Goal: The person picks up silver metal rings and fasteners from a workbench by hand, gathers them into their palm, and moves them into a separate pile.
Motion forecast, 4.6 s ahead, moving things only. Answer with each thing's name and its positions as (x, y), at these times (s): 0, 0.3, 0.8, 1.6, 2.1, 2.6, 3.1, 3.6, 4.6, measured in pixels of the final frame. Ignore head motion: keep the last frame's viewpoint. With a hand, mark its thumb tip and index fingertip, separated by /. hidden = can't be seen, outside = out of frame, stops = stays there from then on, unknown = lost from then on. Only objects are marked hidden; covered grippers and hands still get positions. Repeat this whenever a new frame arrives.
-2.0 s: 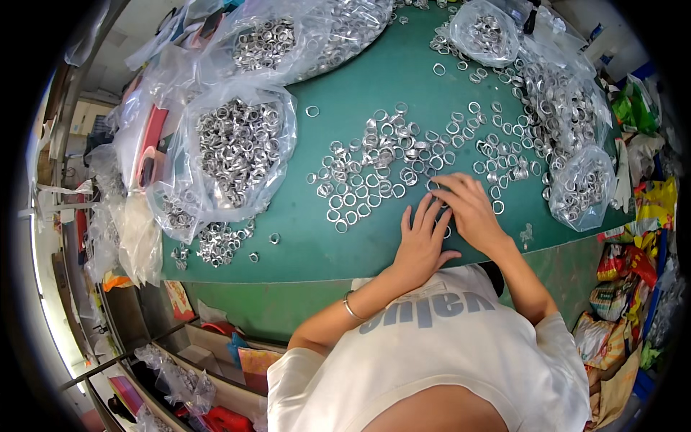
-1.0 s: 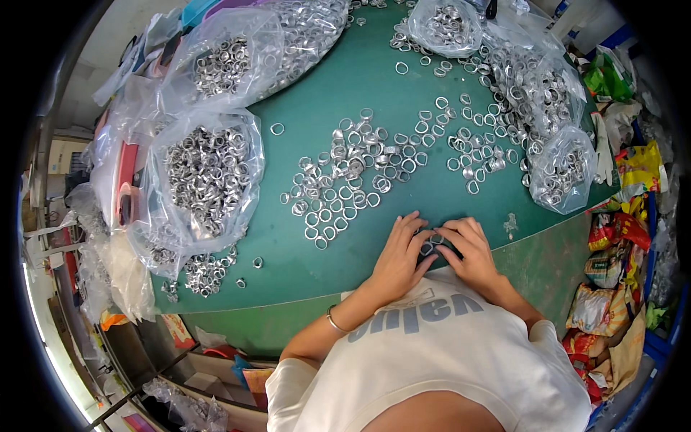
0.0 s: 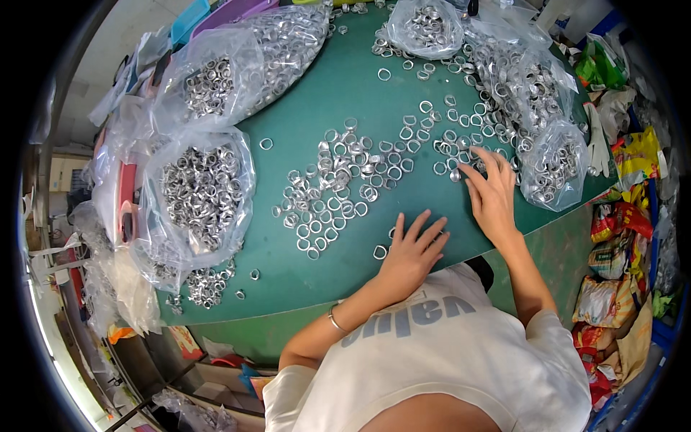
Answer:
handful of silver rings: (389, 244) (390, 244) (432, 241) (425, 246) (429, 244) (419, 241) (417, 236) (407, 243) (405, 281)
left hand: (436, 255)/(444, 237) (424, 255)/(435, 241) (422, 240)/(425, 222) (432, 251)/(437, 231) (428, 245)/(434, 231) (398, 234)/(401, 220) (395, 231)/(396, 212) (376, 298)/(385, 290) (395, 253)/(418, 254)
right hand: (469, 184)/(466, 171) (482, 184)/(479, 173) (448, 234)/(445, 226) (427, 181)/(423, 168) (428, 200)/(428, 181) (434, 220)/(427, 211) (439, 211)/(433, 198) (431, 247)/(417, 212) (410, 304)/(400, 291)

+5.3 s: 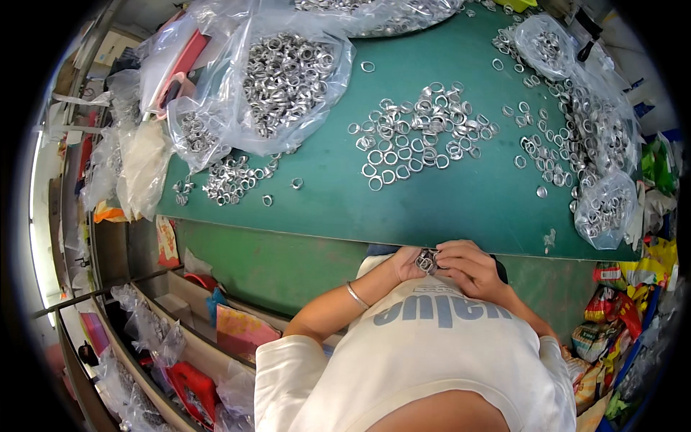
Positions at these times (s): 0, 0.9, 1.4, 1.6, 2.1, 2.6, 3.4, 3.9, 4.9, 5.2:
small clear plastic bag of rings: (606, 211) (606, 211) (589, 203) (595, 199) (597, 201) (633, 190) (619, 198) stops
handful of silver rings: (428, 260) (448, 225) (614, 198) hidden hidden hidden hidden hidden hidden hidden
left hand: (432, 230)/(448, 242) (459, 204)/(470, 205) (619, 203)/(619, 192) (609, 220)/(622, 194) (591, 188)/(589, 155) (636, 152)/(637, 137) (609, 178)/(613, 170) (509, 178)/(521, 157) (448, 201)/(457, 179) (460, 125)/(469, 107)
right hand: (447, 271)/(442, 262) (570, 230)/(595, 227) (591, 236)/(600, 234) (594, 234)/(598, 227) (606, 234)/(609, 228) (653, 227)/(653, 219) (566, 210)/(576, 199) (516, 178)/(529, 154) (476, 197)/(474, 164) (500, 122)/(498, 107)

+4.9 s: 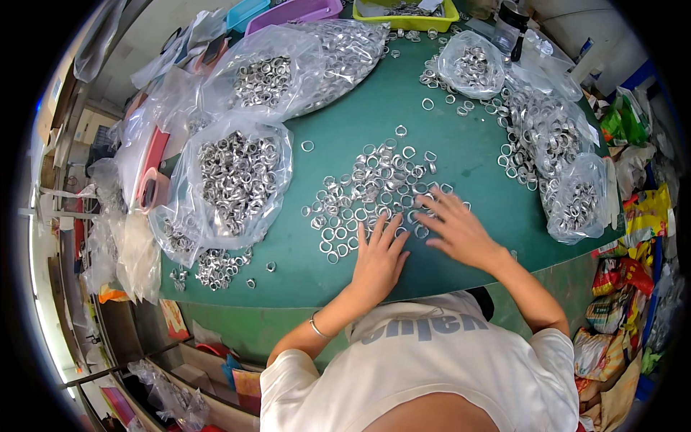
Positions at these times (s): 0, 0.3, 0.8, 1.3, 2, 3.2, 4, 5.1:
handful of chunky silver rings: hidden hidden (416, 159) (416, 269) (401, 266) (404, 263) (407, 268) (406, 271)
left hand: (404, 254)/(407, 233) (398, 182)/(403, 164) (418, 168)/(424, 150) (414, 256)/(424, 243) (403, 251)/(416, 239) (411, 255)/(419, 242) (411, 252)/(418, 229) (404, 248)/(416, 248)
right hand: (430, 243)/(420, 215) (438, 165)/(433, 151) (482, 175)/(484, 168) (413, 190)/(413, 185) (388, 193)/(381, 185) (368, 195)/(358, 176) (390, 191)/(389, 187) (401, 193)/(392, 168)

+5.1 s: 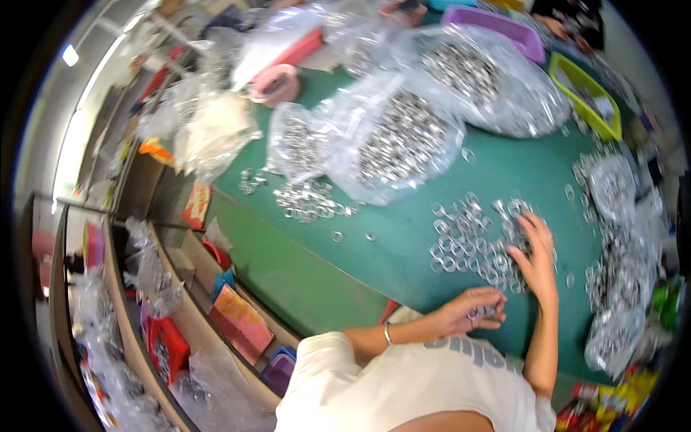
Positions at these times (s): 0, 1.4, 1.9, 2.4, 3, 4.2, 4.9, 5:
handful of chunky silver rings: (482, 313) (473, 320) (469, 318) (470, 317) (471, 312) (444, 229) (428, 253) (429, 250)
left hand: (493, 294)/(500, 300) (489, 309)/(496, 309) (485, 304)/(492, 307) (486, 302)/(491, 306) (481, 300)/(494, 294) (442, 233)/(445, 218) (434, 246)/(440, 231) (438, 251)/(439, 227)
right hand: (517, 249)/(524, 226) (525, 262)/(525, 257) (475, 195)/(471, 185) (473, 193)/(473, 192) (472, 165)/(475, 160) (475, 245)/(472, 236) (474, 252)/(477, 238) (473, 252)/(474, 236)

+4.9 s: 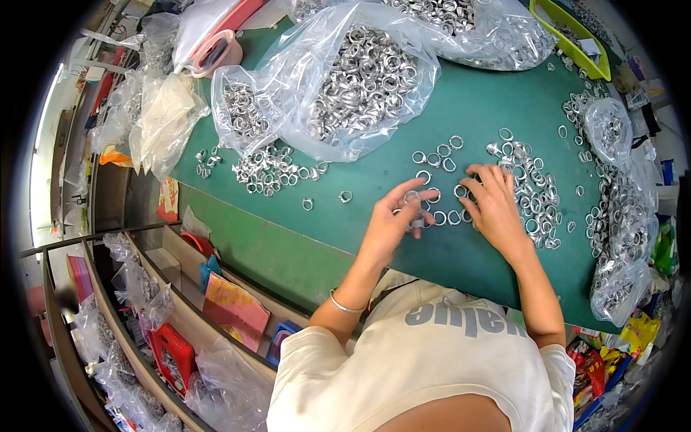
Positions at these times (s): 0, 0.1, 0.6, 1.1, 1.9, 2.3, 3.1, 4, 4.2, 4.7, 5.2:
handful of chunky silver rings: (413, 208) (414, 204) (403, 215) (406, 218) (448, 261) (451, 276) (466, 273) (464, 272) (475, 274) (480, 280) (479, 284)
left hand: (419, 199)/(424, 181) (424, 204)/(422, 177) (414, 219)/(408, 190) (388, 186)/(422, 185) (451, 229)/(473, 234) (461, 250)/(478, 256) (473, 247)/(487, 252) (474, 247)/(489, 248) (484, 251)/(501, 251) (489, 252)/(500, 263) (492, 264)/(504, 269)
right hand: (465, 201)/(467, 185) (464, 200)/(464, 183) (443, 199)/(432, 184) (463, 187)/(457, 185) (480, 175)/(479, 162) (483, 178)/(485, 165) (518, 206)/(523, 187) (532, 230)/(533, 218) (550, 206)/(559, 192) (552, 225)/(556, 217) (522, 202)/(527, 194)

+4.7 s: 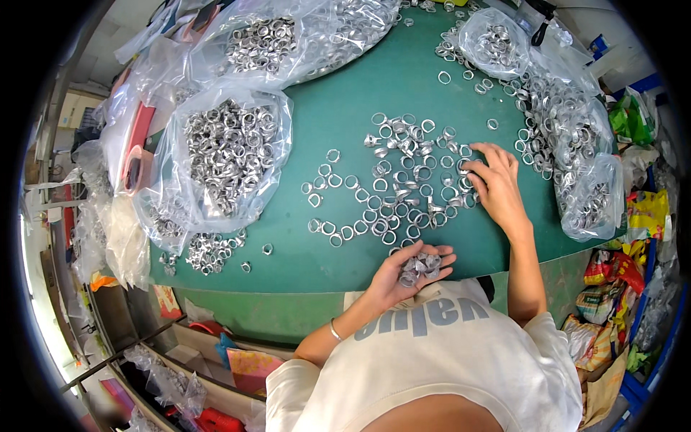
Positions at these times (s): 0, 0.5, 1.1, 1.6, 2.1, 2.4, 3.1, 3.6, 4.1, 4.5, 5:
handful of chunky silver rings: (420, 268) (417, 273) (418, 287) (420, 284) (416, 280) stops
left hand: (418, 237)/(434, 242) (422, 249)/(438, 248) (430, 256)/(430, 282) (432, 256)/(443, 266) (428, 254)/(438, 268) (427, 253)/(437, 267) (424, 251)/(439, 255) (426, 253)/(437, 261) stops
right hand: (476, 177)/(475, 167) (428, 173)/(427, 163) (465, 202)/(468, 198) (413, 200)/(410, 181) (407, 178)/(398, 152) (444, 219)/(434, 204) (447, 189)/(447, 171) (439, 162)/(440, 144) (399, 165)/(395, 136) (409, 168)/(404, 158) (405, 131)/(408, 125)

